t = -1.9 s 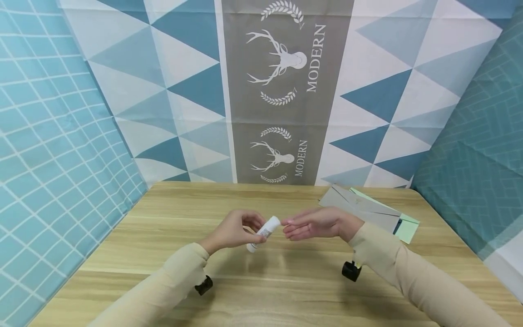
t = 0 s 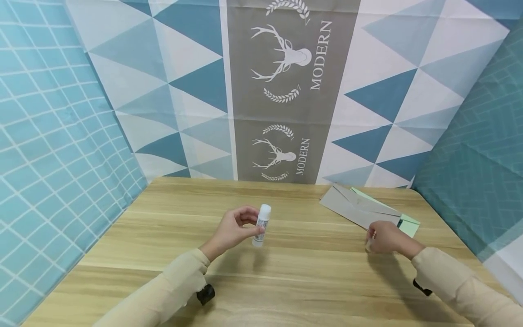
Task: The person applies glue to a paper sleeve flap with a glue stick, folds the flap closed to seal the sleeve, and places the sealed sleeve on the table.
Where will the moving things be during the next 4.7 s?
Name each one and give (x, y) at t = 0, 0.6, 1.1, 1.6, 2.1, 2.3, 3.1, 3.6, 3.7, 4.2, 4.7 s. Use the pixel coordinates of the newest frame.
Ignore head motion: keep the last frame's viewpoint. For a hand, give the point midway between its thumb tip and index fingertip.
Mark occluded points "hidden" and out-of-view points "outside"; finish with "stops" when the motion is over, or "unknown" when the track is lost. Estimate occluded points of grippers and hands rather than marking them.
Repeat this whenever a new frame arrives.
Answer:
white glue stick: (261, 226) (266, 228) (272, 232) (276, 232) (276, 236) (277, 237) (277, 236) (264, 216) (260, 206) (262, 188) (258, 194)
translucent glue stick cap: (369, 244) (326, 216) (306, 208) (291, 213) (289, 216) (290, 219) (283, 221) (271, 203) (264, 193) (261, 178) (257, 184)
left hand: (258, 225) (262, 228) (268, 232) (273, 232) (273, 236) (275, 239) (275, 235) (261, 216) (257, 206) (256, 189) (252, 193)
right hand: (369, 246) (321, 217) (303, 211) (289, 216) (286, 220) (285, 221) (278, 224) (281, 210) (286, 211) (291, 227) (290, 232)

